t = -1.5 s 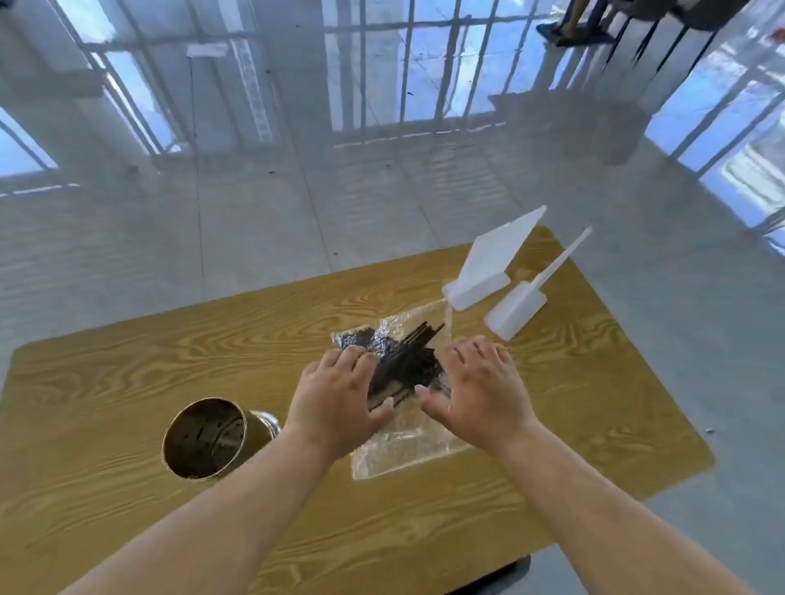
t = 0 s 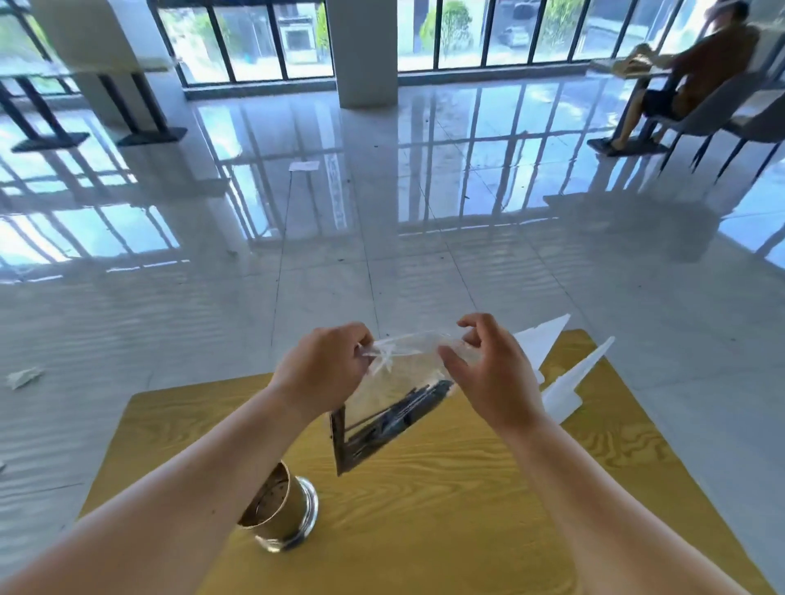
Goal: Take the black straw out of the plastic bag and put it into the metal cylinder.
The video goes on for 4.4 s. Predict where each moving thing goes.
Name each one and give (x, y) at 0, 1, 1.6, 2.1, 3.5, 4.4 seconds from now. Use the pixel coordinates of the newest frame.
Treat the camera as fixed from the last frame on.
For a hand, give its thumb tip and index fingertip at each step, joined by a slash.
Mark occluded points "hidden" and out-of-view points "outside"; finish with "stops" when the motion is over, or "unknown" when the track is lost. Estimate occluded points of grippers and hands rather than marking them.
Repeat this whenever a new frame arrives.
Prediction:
clear plastic bag: (395, 393) (191, 269) (126, 302) (186, 247) (238, 200) (186, 145)
large bunch of black straws: (386, 426) (261, 325) (226, 321) (281, 275) (309, 252) (282, 250)
left hand: (369, 352)/(370, 353) (19, 275)/outside outside (3, 177)/(21, 179) (49, 157)/(13, 133) outside
right hand: (439, 348)/(459, 324) (231, 288)/(261, 279) (192, 264)/(264, 255) (344, 198)/(327, 195) (379, 117)/(364, 123) (417, 126)/(403, 131)

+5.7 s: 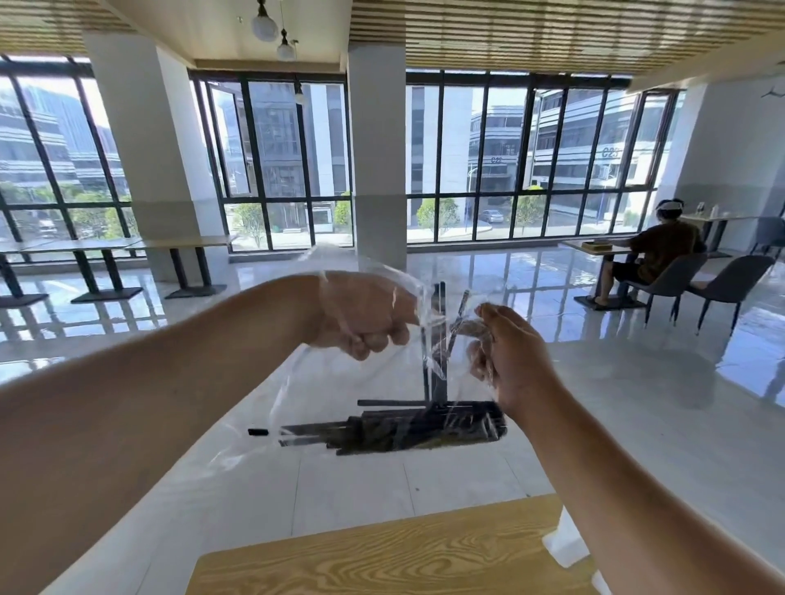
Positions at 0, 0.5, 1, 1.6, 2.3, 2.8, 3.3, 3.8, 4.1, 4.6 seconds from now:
clear plastic bag: (386, 362) (374, 359) (398, 349) (407, 332) (412, 311) (399, 307) (399, 296) (410, 317) (417, 301) (416, 299)
large bunch of black straws: (411, 426) (410, 416) (425, 410) (428, 392) (431, 384) (416, 389) (425, 379) (431, 400) (438, 378) (435, 383)
right hand: (478, 311)/(468, 315) (469, 309)/(462, 320) (499, 306)/(486, 308) (502, 298)/(494, 293) (511, 292)/(504, 290) (519, 286)/(510, 285) (538, 289)/(528, 284) (519, 316)/(508, 309) (529, 307)/(521, 301) (529, 311)/(519, 309)

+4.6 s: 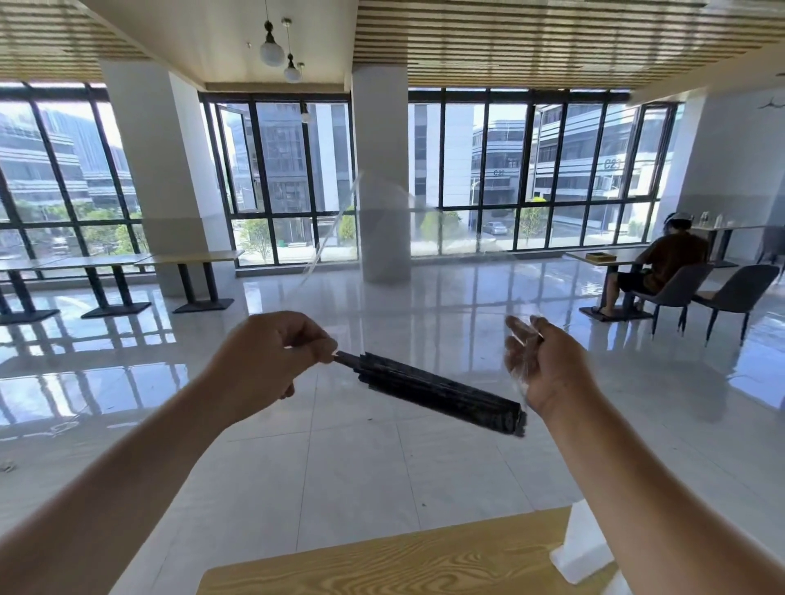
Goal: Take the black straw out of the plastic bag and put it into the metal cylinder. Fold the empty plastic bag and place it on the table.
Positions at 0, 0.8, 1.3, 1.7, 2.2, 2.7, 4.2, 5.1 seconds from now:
clear plastic bag: (417, 313) (406, 317) (395, 344) (437, 476) (464, 578) (431, 581) (390, 512) (433, 448)
large bunch of black straws: (435, 394) (412, 395) (413, 434) (446, 538) outside outside outside outside
left hand: (332, 342)/(329, 349) (327, 310)/(317, 318) (318, 315)/(311, 314) (345, 435)/(351, 440) (377, 543)/(383, 551) outside outside (369, 487)/(361, 479)
right hand: (527, 323)/(517, 321) (502, 327)/(497, 337) (498, 329)/(492, 340) (518, 424)/(519, 439) (549, 517)/(547, 537) (481, 502)/(487, 522) (408, 419)/(429, 436) (500, 423)/(495, 435)

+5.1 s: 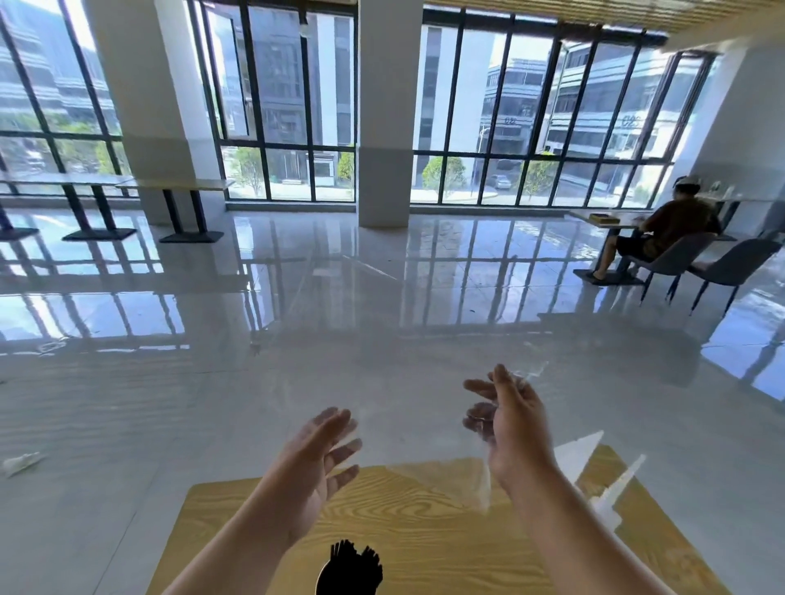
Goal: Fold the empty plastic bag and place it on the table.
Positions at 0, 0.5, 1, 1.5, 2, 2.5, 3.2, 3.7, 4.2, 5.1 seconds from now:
clear plastic bag: (423, 386) (379, 367) (387, 360) (380, 358) (393, 411) (405, 423) (397, 347) (406, 346) (411, 346) (413, 345)
left hand: (355, 419)/(347, 411) (304, 356)/(309, 349) (326, 322)/(333, 318) (311, 335)/(331, 326) (296, 312)/(323, 341) (339, 348)/(353, 323) (363, 339)/(339, 335) (357, 352)/(375, 337) (366, 336)/(364, 310) (382, 346)/(387, 340)
right hand: (495, 367)/(489, 378) (486, 387)/(515, 385) (441, 347)/(434, 348) (457, 357)/(439, 337) (484, 351)/(460, 371) (418, 389)/(429, 358) (438, 337)/(449, 336) (460, 357)/(449, 342) (465, 329)/(446, 331) (447, 321)/(425, 339)

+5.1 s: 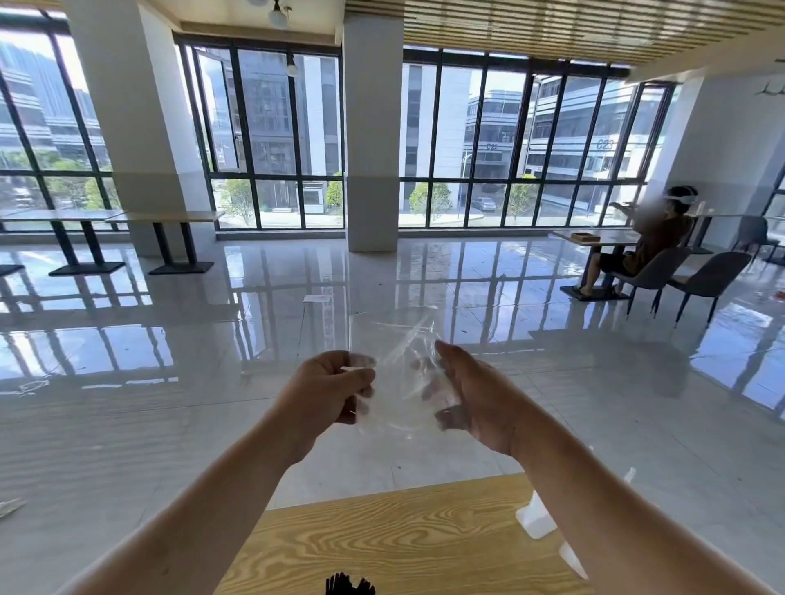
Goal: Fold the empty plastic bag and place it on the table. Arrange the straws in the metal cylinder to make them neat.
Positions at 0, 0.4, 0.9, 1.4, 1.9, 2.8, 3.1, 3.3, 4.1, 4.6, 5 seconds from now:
clear plastic bag: (399, 372) (414, 382) (458, 435) (486, 513) outside outside outside outside outside stops
large bunch of black straws: (348, 586) (348, 586) (348, 586) (348, 586) (348, 586) (348, 586) (348, 586) (348, 586) (348, 586) outside outside
left hand: (369, 375)/(374, 368) (378, 388)/(394, 377) (429, 424)/(434, 406) (470, 499)/(462, 475) outside outside outside outside (372, 582)/(356, 547) outside outside
right hand: (429, 348)/(410, 366) (441, 387)/(424, 370) (485, 406)/(466, 417) (502, 519)/(493, 497) outside outside outside outside outside/(393, 569) outside outside

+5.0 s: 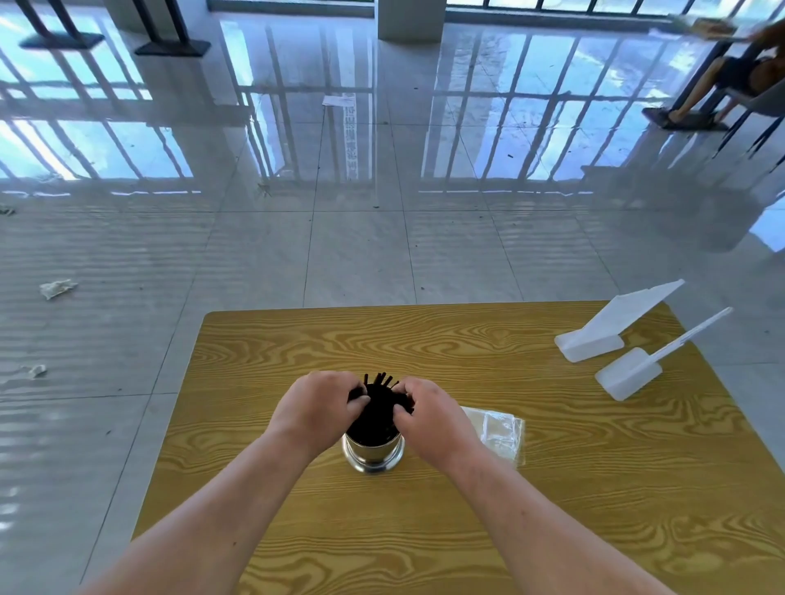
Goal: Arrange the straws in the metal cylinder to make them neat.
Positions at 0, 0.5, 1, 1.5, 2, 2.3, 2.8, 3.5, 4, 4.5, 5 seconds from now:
small handful of black straws: hidden (343, 363) (375, 323) (393, 371) hidden hidden hidden hidden hidden hidden hidden
small handful of black straws: hidden hidden hidden hidden hidden hidden (356, 386) (343, 287) (404, 333) hidden hidden
left hand: (365, 393)/(361, 397) (341, 326)/(338, 327) (318, 318)/(322, 322) (344, 386)/(341, 371) (385, 403)/(380, 376) (373, 397)/(373, 397) (368, 376)/(364, 372) (323, 262)/(316, 254) (344, 354)/(344, 351) (365, 393)/(354, 369) (388, 404)/(384, 396)
right hand: (396, 406)/(389, 403) (413, 377)/(405, 373) (374, 339)/(370, 344) (384, 346)/(393, 369) (388, 390)/(386, 378) (390, 393)/(386, 388) (402, 383)/(397, 378) (441, 372)/(419, 370) (408, 306)/(397, 317) (382, 360)/(386, 358) (397, 383)/(390, 392)

